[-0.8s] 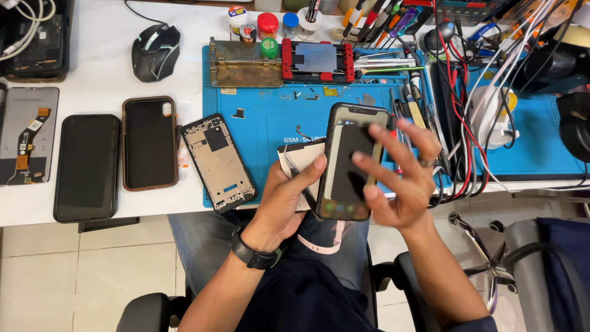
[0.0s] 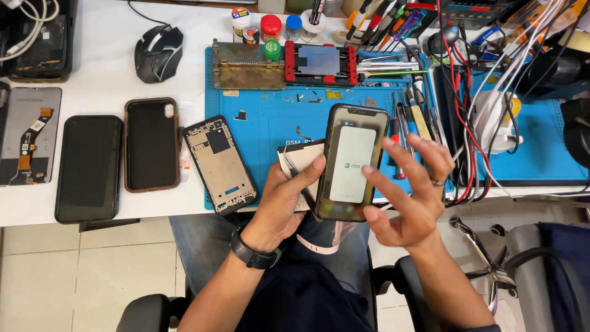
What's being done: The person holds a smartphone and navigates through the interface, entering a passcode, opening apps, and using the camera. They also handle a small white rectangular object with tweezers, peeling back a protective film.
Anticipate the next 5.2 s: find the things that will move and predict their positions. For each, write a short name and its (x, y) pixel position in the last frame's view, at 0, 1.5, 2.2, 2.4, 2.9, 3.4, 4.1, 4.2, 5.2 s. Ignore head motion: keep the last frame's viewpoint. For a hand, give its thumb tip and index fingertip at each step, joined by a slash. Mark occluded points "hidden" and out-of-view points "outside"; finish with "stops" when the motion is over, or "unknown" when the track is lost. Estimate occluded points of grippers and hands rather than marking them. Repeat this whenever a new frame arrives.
black smartphone with lit screen: (351, 162) (352, 169) (350, 168) (351, 168) (347, 167) (347, 168) (349, 167) (348, 168) (336, 151)
white rectangular screen panel: (302, 168) (303, 173) (302, 173) (302, 173) (298, 173) (298, 173) (299, 173) (299, 174) (291, 172)
left hand: (324, 165)/(334, 151) (327, 167)/(330, 159) (322, 171)/(330, 157) (323, 172)/(331, 159) (318, 171)/(327, 158) (318, 172)/(326, 159) (319, 172)/(327, 158) (318, 172)/(326, 158) (311, 166)/(316, 145)
right hand: (372, 216)/(365, 174) (368, 173)/(387, 116) (369, 160)/(377, 116) (371, 163)/(382, 116) (355, 179)/(380, 110) (352, 191)/(381, 112) (355, 183)/(379, 113) (379, 154)/(383, 118) (334, 227)/(334, 198)

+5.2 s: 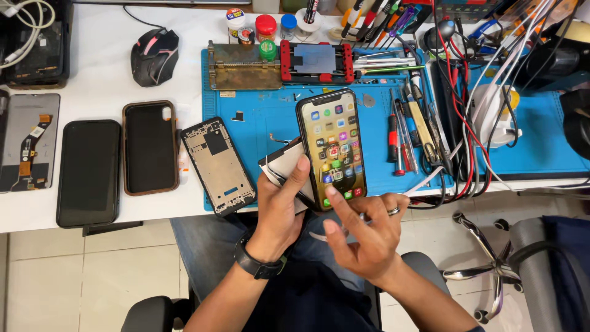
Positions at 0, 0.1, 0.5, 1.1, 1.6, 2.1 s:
black smartphone with lit screen: (332, 149) (329, 149) (329, 149) (332, 151) (333, 153) (341, 159)
right hand: (331, 226)/(331, 196) (341, 218)/(343, 189) (335, 212)/(339, 184) (337, 219)/(336, 193) (372, 208)/(372, 181) (359, 198)/(364, 165)

